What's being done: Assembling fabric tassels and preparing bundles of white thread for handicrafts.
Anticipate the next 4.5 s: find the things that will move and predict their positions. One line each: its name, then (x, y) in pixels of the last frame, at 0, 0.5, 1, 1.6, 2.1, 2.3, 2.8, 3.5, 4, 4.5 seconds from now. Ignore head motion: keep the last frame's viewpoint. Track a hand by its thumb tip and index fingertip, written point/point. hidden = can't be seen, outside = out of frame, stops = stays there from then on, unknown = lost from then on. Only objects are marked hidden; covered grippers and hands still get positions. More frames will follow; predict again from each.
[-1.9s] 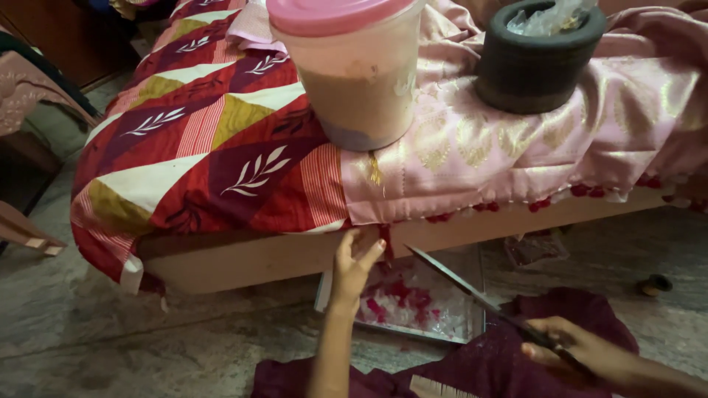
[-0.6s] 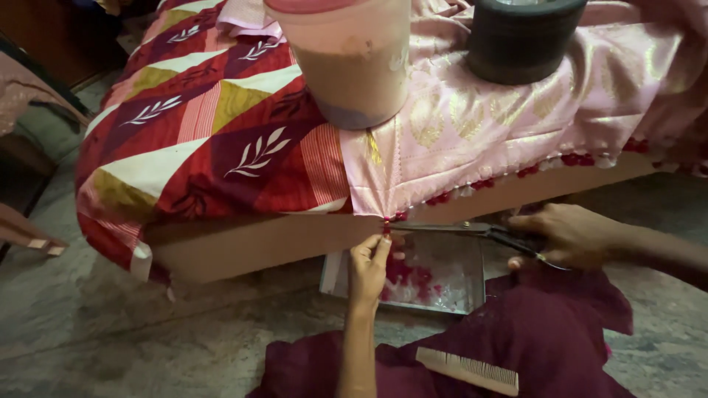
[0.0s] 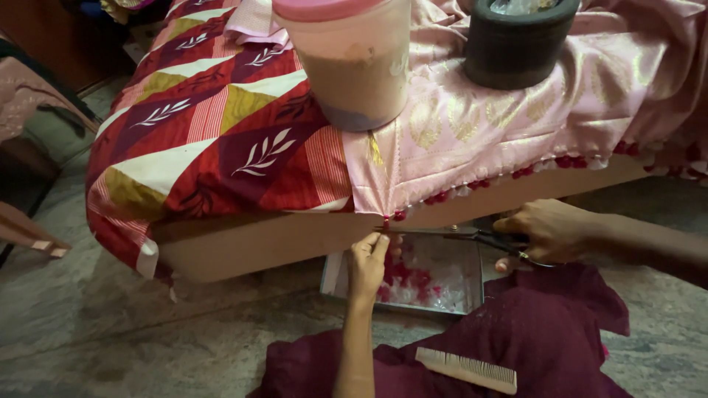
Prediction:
black-handled scissors: (473, 234) (476, 241) hidden hidden hidden outside stops
bright pink thread bundle: (386, 245) (392, 260) (395, 278) (501, 301) hidden hidden hidden hidden hidden outside
left hand: (386, 234)/(397, 238) (384, 235)/(392, 237) (388, 251)/(398, 252) (367, 249)/(373, 250) (366, 217)/(367, 213) (362, 205)/(366, 205) (369, 208)/(376, 207) (385, 205)/(386, 204) (378, 200)/(380, 194) (378, 195)/(379, 193)
right hand: (499, 273)/(501, 237) (528, 260)/(509, 241) outside/(493, 375) (538, 305)/(532, 292) (670, 316)/(669, 309) (568, 274)/(574, 266) (419, 194)/(409, 199) (412, 194)/(406, 192) (408, 223)/(409, 216) unknown

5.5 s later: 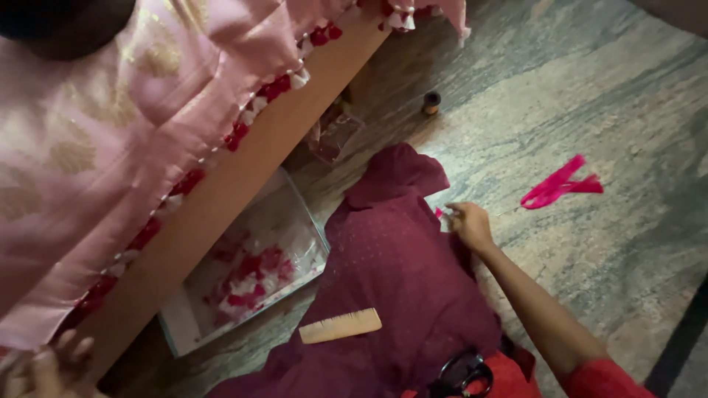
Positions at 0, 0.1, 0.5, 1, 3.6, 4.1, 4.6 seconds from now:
small pink tassel: (439, 212) (441, 209) (450, 199) (390, 255) hidden hidden hidden
long metal needle: hidden hidden (455, 210) (349, 275) stops
left hand: (43, 349)/(43, 339) (70, 346)/(72, 339) (172, 346)/(173, 338) (319, 281)/(323, 275) outside outside outside
right hand: (451, 217)/(448, 208) (444, 217)/(440, 205) (457, 201)/(461, 199) (412, 233)/(403, 224) unknown

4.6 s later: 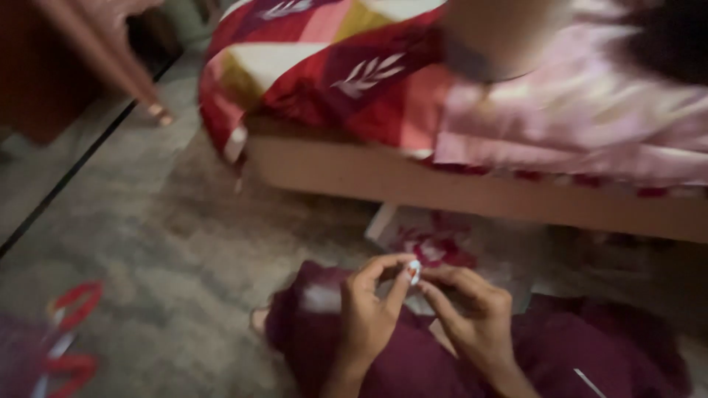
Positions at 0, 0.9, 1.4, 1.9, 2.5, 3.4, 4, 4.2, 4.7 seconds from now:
white thread bundle: (414, 272) (437, 290) (422, 298) (444, 288) (382, 293) (486, 313) (477, 280) (458, 268) (477, 277)
left hand: (408, 269)/(411, 257) (421, 283)/(423, 276) (401, 268)/(407, 263) (413, 272)/(418, 266) (357, 253)/(360, 248) (447, 292)/(507, 317) (521, 275)/(554, 270) (515, 260)/(541, 254) (489, 220)/(517, 229)
right hand: (426, 286)/(426, 272) (432, 289)/(437, 278) (447, 297)/(444, 285) (477, 296)/(458, 291) (428, 348)/(408, 331) (514, 345)/(505, 322) (500, 330)/(488, 302) (487, 301)/(471, 279) (491, 287)/(478, 277)

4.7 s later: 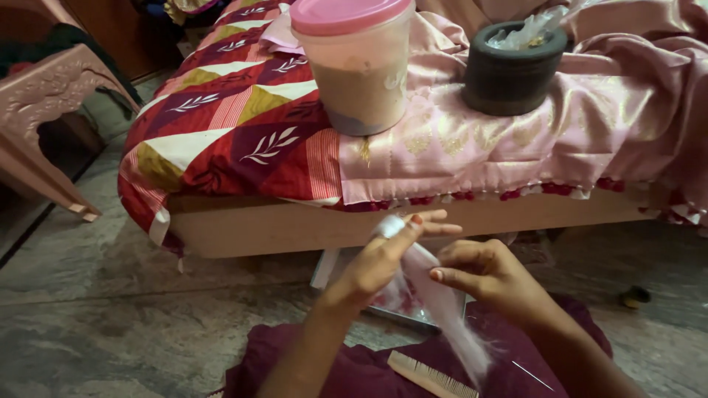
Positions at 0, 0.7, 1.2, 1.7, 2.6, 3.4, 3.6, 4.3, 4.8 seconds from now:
white thread bundle: (423, 271) (408, 264) (399, 253) (393, 255) (392, 259) (391, 267) (386, 284) (376, 275) (331, 285)
left hand: (420, 220)/(450, 225) (399, 214)/(419, 210) (394, 217)/(405, 205) (379, 220)/(387, 204) (379, 223)/(390, 211) (375, 230)/(401, 232) (374, 230)/(408, 248) (408, 258)/(422, 245) (314, 240)/(340, 238)
right hand: (438, 279)/(428, 272) (424, 275)/(421, 276) (414, 271)/(410, 269) (415, 266)/(405, 268) (406, 275)/(401, 277) (418, 297)/(410, 298) (432, 381)/(423, 382) (425, 310)/(415, 291) (441, 344)/(435, 345)

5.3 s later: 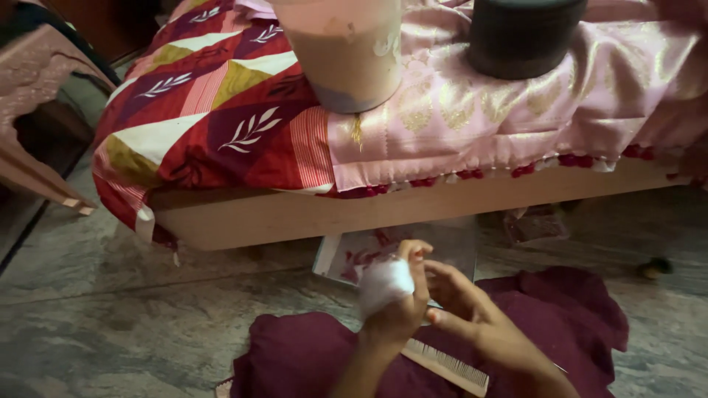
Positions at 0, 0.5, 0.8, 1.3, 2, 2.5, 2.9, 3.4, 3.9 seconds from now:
white thread bundle: (386, 283) (390, 256) (398, 254) (395, 260) (397, 259) (386, 264) (382, 292) (353, 288) (303, 291)
left hand: (413, 250)/(421, 248) (390, 221)/(400, 200) (391, 218)/(407, 204) (383, 219)/(401, 204) (379, 222)/(396, 211) (370, 228)/(393, 218) (353, 231)/(384, 238) (389, 266)/(393, 258) (297, 253)/(324, 254)
right hand: (431, 315)/(423, 262) (406, 267)/(403, 267) (415, 258)/(413, 262) (415, 274)/(410, 273) (422, 269)/(414, 269) (421, 294)/(413, 293) (468, 376)/(463, 365) (403, 312)/(389, 314) (438, 344)/(427, 347)

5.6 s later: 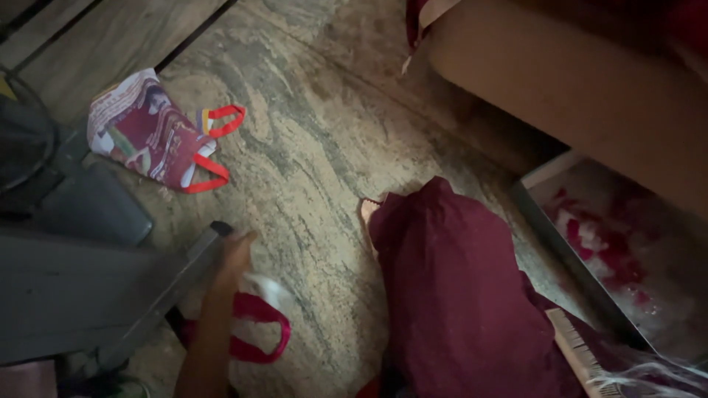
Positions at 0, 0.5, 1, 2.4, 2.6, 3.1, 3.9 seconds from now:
white thread bundle: (267, 291) (289, 246) (390, 277) outside outside outside outside
left hand: (257, 236)/(251, 243) (333, 258)/(313, 242) (409, 263)/(400, 261) (686, 397)/(687, 392) (690, 392)/(691, 386) outside (694, 370)/(694, 363)

